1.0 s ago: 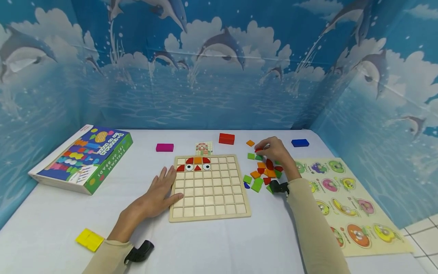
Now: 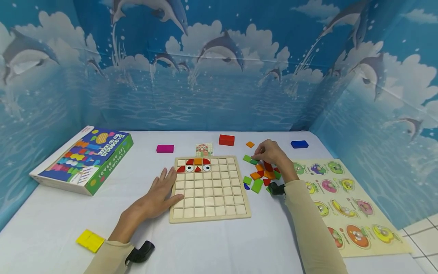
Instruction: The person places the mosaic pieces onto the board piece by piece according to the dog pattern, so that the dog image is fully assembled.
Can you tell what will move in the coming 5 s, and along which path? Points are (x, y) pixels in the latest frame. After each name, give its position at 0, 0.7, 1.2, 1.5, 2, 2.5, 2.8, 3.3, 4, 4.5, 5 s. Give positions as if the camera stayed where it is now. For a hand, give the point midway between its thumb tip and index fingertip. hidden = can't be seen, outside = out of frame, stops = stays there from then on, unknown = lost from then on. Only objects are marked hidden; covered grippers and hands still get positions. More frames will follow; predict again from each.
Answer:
red quarter-circle mosaic tile: (257, 155) (255, 150) (220, 165) (218, 165) (215, 169) stops
right hand: (261, 158) (256, 155) (225, 169) (223, 170) (223, 171) (223, 170) (223, 170) (234, 161) (256, 159) stops

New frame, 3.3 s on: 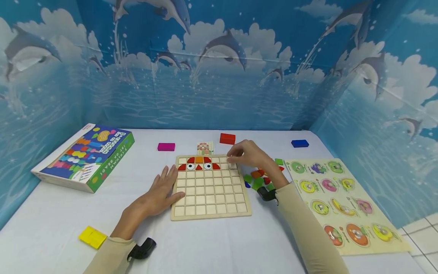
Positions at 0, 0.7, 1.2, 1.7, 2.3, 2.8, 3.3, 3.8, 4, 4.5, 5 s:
green square mosaic tile: (248, 157) (248, 157) (245, 157) (244, 156) (197, 175) (183, 174) stops
right hand: (235, 160) (256, 158) (255, 159) (254, 156) (206, 173) (192, 173) (191, 174) (190, 173) (190, 173) (198, 166) (208, 167)

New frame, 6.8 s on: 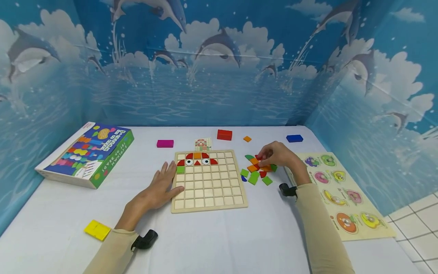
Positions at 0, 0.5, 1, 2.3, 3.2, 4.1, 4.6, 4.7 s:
red quarter-circle mosaic tile: (259, 158) (259, 157) (255, 155) (193, 171) (188, 170) stops
right hand: (265, 161) (265, 158) (259, 159) (197, 167) (194, 168) (200, 166) (232, 157) (241, 158)

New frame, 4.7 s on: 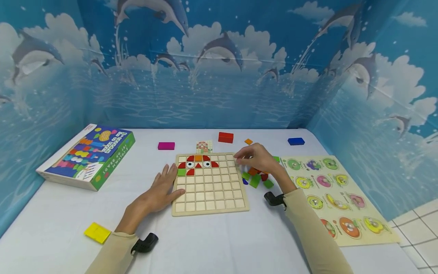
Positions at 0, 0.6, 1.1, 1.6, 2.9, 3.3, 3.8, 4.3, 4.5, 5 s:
red quarter-circle mosaic tile: (258, 170) (258, 170) (259, 169) (252, 162) (208, 168) (207, 170) stops
right hand: (242, 160) (263, 166) (265, 171) (256, 164) (213, 172) (216, 173) (213, 172) (210, 173) (211, 173) (214, 173)

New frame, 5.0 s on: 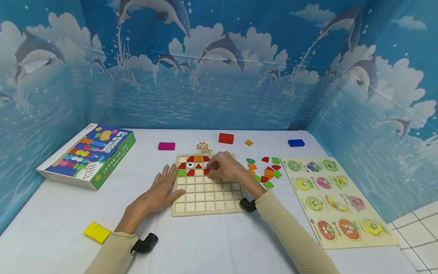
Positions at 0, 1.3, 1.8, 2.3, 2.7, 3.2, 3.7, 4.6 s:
green square mosaic tile: (246, 178) (246, 178) (246, 177) (245, 173) (222, 170) (216, 171) stops
right hand: (214, 173) (259, 170) (254, 178) (252, 174) (230, 170) (223, 170) (224, 164) (216, 160)

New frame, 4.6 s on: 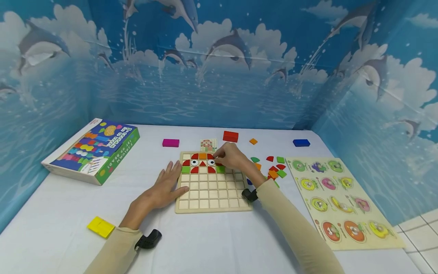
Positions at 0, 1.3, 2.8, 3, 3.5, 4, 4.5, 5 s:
red curved mosaic tile: (270, 158) (270, 158) (270, 158) (270, 158) (270, 158) (271, 160) (272, 160) (219, 166)
right hand: (220, 158) (206, 153) (265, 168) (265, 167) (277, 164) (278, 161) (277, 163) (227, 173)

